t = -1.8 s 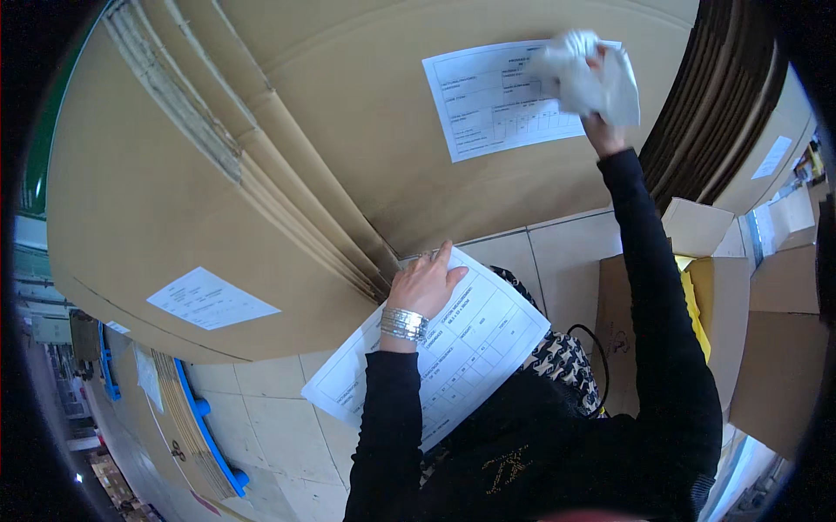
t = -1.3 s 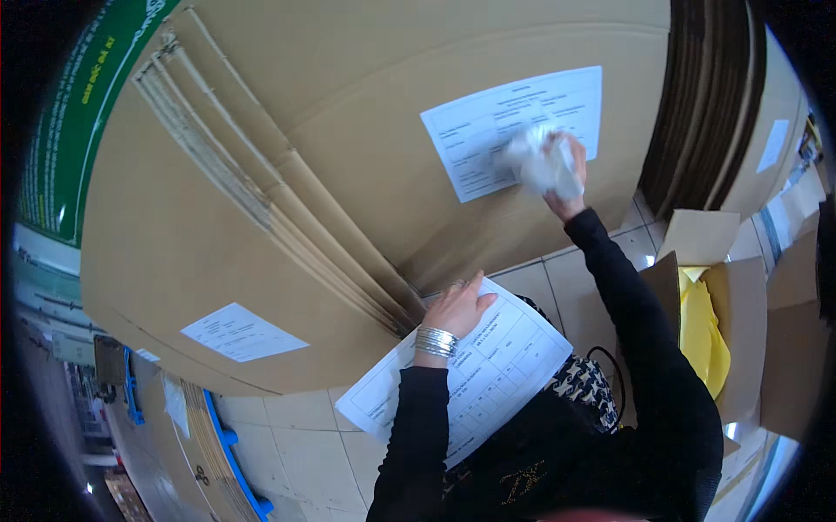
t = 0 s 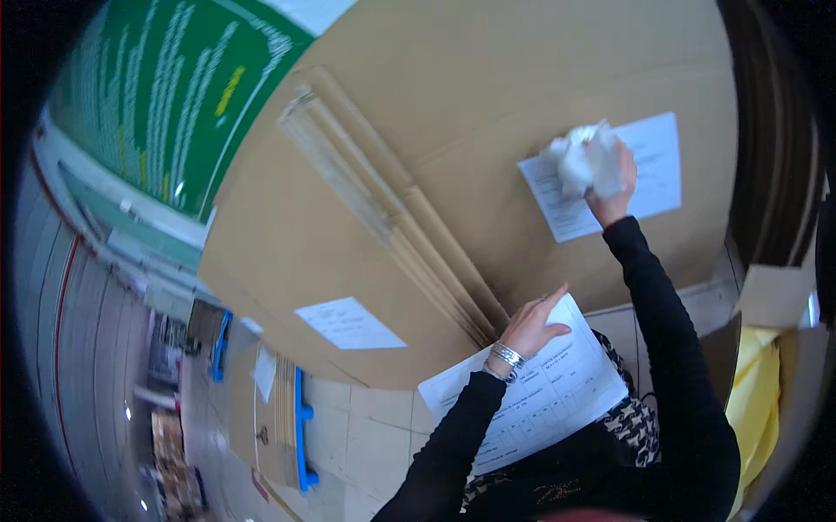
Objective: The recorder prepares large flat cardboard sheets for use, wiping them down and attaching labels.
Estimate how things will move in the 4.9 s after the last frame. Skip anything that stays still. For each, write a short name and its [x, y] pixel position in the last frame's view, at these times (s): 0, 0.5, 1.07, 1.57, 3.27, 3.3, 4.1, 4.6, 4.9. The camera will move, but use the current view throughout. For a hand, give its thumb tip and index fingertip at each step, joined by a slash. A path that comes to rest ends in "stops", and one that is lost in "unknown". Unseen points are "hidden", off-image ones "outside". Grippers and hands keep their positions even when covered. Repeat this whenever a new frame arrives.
stack of printed labels: [542, 391] [490, 416] [490, 416] [490, 416] [521, 406] [517, 407] [615, 401] stops
printed adhesive label: hidden hidden hidden hidden [525, 395] [521, 396] [491, 395] [431, 427] [438, 430]
large flat cardboard sheet: [549, 144] [549, 144] [544, 141] [491, 169] hidden hidden hidden hidden hidden
left hand: [569, 330]/[566, 286] [350, 72]/[309, 65] [342, 87]/[304, 81] [261, 159]/[218, 152] [457, 397]/[446, 395] [455, 397]/[444, 394] [410, 344]/[401, 334] [446, 299]/[443, 290] [462, 304]/[458, 298]
right hand: [593, 177]/[601, 154] [669, 350]/[671, 332] [741, 148]/[738, 141] [737, 95]/[729, 76] [539, 362]/[515, 331] [532, 361]/[509, 331] [436, 331]/[432, 327] [465, 282]/[459, 293] [483, 289]/[479, 299]

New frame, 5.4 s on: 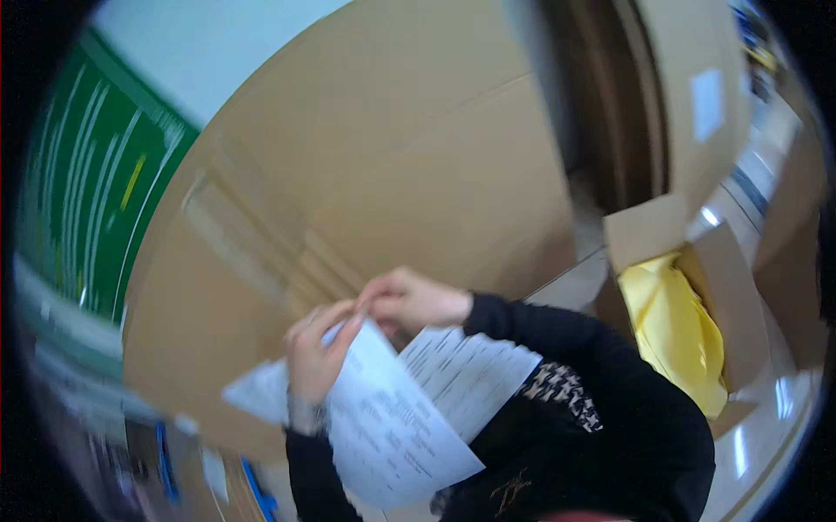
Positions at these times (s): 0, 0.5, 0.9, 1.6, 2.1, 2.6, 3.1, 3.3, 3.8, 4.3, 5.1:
white wiping cloth: hidden hidden hidden hidden hidden hidden [618, 343] [618, 343] [627, 287] [729, 137] [712, 93]
printed adhesive label: [372, 418] [452, 416] [458, 421] [461, 401] [457, 413] [433, 428] [439, 426] [431, 437] [443, 438] [448, 415] [442, 426]
left hand: [354, 324]/[350, 311] [425, 335]/[410, 320] [409, 347]/[401, 343] [434, 297]/[427, 295] [437, 302]/[430, 305] [437, 340]/[418, 321] [449, 375]/[443, 366] [441, 380]/[432, 373] [452, 377]/[442, 371] [450, 379]/[440, 375] [437, 395]/[429, 389]
right hand: [368, 312]/[359, 318] [443, 300]/[438, 299] [438, 340]/[445, 330] [446, 293]/[446, 306] [455, 294]/[454, 306] [549, 239]/[547, 235] [604, 367]/[591, 355] [593, 374]/[585, 367] [614, 309]/[624, 291] [718, 150]/[716, 149] [693, 100]/[703, 104]

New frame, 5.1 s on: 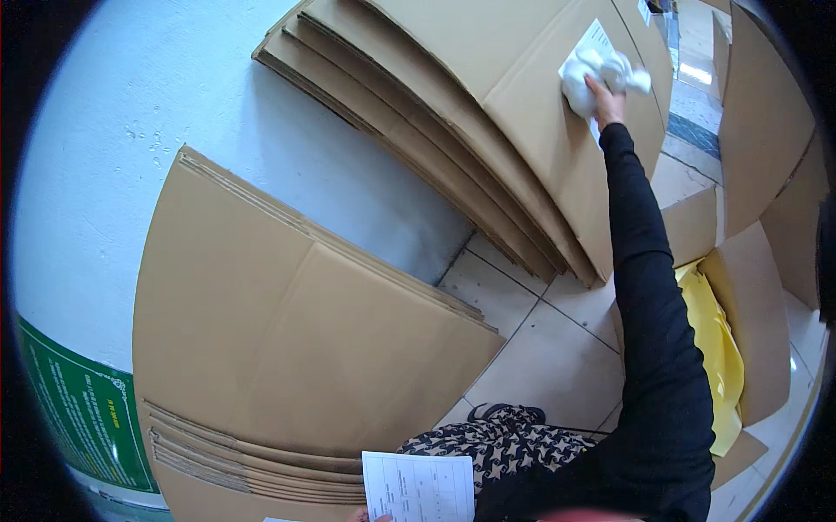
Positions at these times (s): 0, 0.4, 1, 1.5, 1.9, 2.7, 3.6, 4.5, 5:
white wiping cloth: [597, 76] [539, 60] [517, 368] hidden hidden hidden hidden hidden [517, 414]
printed adhesive label: outside outside outside outside outside outside outside outside [276, 461]
yellow backing sheet: hidden hidden hidden hidden hidden hidden hidden [311, 495] [342, 396]
left hand: [389, 517]/[383, 512] [390, 519]/[379, 517] [376, 494]/[365, 484] [342, 509]/[338, 507] [332, 519]/[331, 516] [340, 515]/[340, 511] [346, 514]/[343, 511] [290, 506]/[280, 508] [231, 484]/[225, 482]
right hand: [585, 80]/[603, 74] [536, 55]/[543, 48] [541, 340]/[544, 324] [399, 395]/[395, 387] [338, 506]/[337, 504] [340, 509]/[347, 508] [344, 511]/[352, 511] [318, 488]/[303, 492] [376, 355]/[372, 355]

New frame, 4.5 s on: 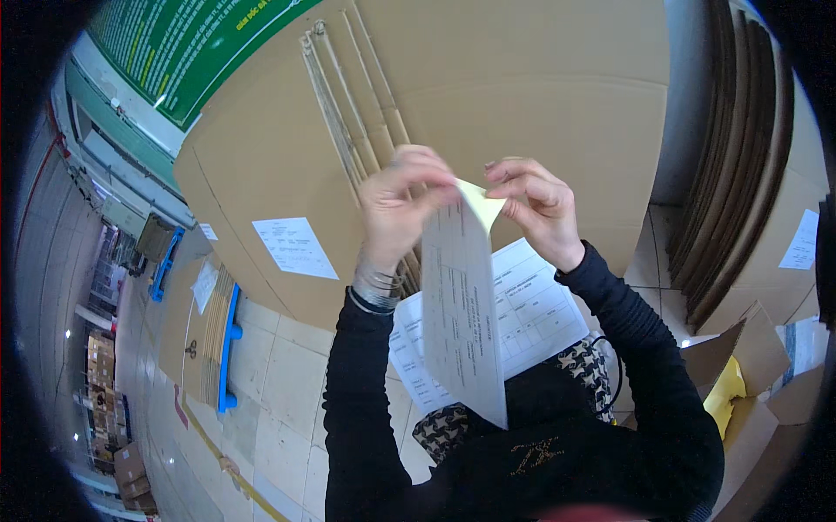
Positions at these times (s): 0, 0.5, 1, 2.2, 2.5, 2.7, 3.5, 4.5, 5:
white wiping cloth: hidden [600, 332] [600, 332] [600, 332] [600, 332] [600, 332] [600, 332] [591, 341] [567, 150]
stack of printed labels: [525, 313] [525, 313] [525, 313] [525, 313] [525, 313] [525, 313] [525, 313] [495, 316] [461, 299]
printed adhesive label: [460, 300] [431, 151] [506, 163] [511, 150] [512, 151] [513, 152] [517, 152] stops
yellow backing sheet: [483, 205] [535, 174] [517, 236] [540, 208] [541, 208] [541, 208] [719, 276] hidden hidden
left hand: [448, 193]/[441, 183] [343, 130]/[335, 123] [421, 119]/[407, 102] [442, 131]/[417, 116] [443, 132]/[420, 117] [446, 135]/[423, 117] [549, 195]/[569, 177] [502, 294]/[495, 275] [500, 288]/[486, 267]
right hand: [498, 207]/[489, 193] [603, 178]/[597, 175] [583, 176]/[582, 185] [573, 158]/[581, 165] [575, 157]/[584, 165] [576, 158]/[585, 166] [769, 333]/[771, 327] [591, 368]/[603, 337] [572, 173]/[586, 157]

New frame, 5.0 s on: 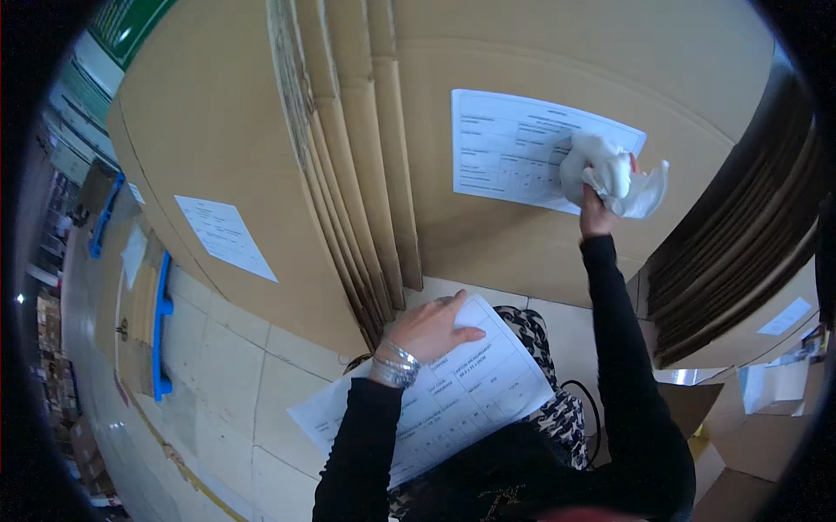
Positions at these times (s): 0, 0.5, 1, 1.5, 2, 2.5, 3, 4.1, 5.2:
white wiping cloth: [607, 174] [418, 150] [461, 106] [436, 77] [450, 180] [476, 208] [544, 209] [674, 145] [574, 110]
stack of printed labels: [451, 391] [423, 388] [426, 390] [431, 397] [436, 402] [443, 388] [447, 386] [437, 392] [435, 389]
left hand: [482, 333]/[462, 295] [481, 332]/[463, 296] [470, 339]/[452, 300] [477, 336]/[460, 300] [472, 337]/[457, 303] [472, 340]/[454, 306] [464, 340]/[451, 301] [453, 343]/[443, 301] [453, 338]/[443, 299]
right hand: [585, 190]/[606, 175] [455, 151]/[447, 132] [482, 115]/[480, 81] [454, 85]/[451, 53] [491, 175]/[481, 150] [513, 201]/[503, 185] [550, 208]/[552, 187] [652, 139]/[658, 140] [565, 132]/[581, 111]

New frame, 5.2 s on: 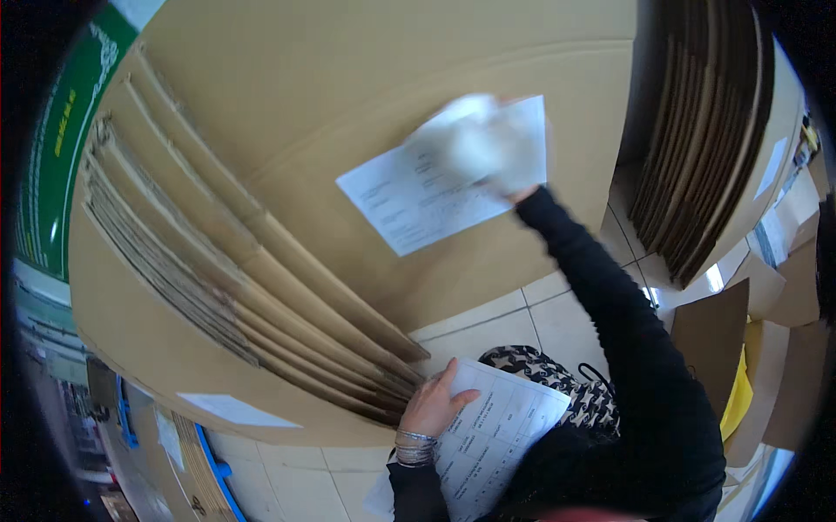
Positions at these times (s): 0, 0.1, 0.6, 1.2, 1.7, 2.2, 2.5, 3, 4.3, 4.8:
white wiping cloth: [470, 141] [591, 128] [478, 215] [356, 234] [527, 245] [518, 283] [520, 289] [511, 289] [579, 336] hidden
stack of printed labels: [486, 433] [493, 433] [493, 426] [488, 419] [462, 403] stops
large flat cardboard sheet: [392, 130] [392, 130] [392, 130] [392, 130] [392, 130] [392, 130] [392, 130] [392, 130] [403, 130] [400, 167]
left hand: [477, 391]/[451, 360] [477, 393]/[451, 361] [479, 388]/[453, 355] [481, 377]/[456, 343] [474, 364]/[449, 330] [608, 373]/[495, 303] [570, 355]/[510, 304] [579, 348]/[507, 299] [169, 128]/[114, 100] [190, 67]/[146, 64]
right hand: [476, 154]/[480, 125] [553, 138]/[561, 121] [478, 219]/[478, 196] [372, 241]/[359, 226] [576, 234]/[506, 245] [573, 281]/[527, 285] [563, 290]/[528, 298] [568, 271]/[532, 278] [609, 171]/[624, 154] [142, 243]/[139, 117]

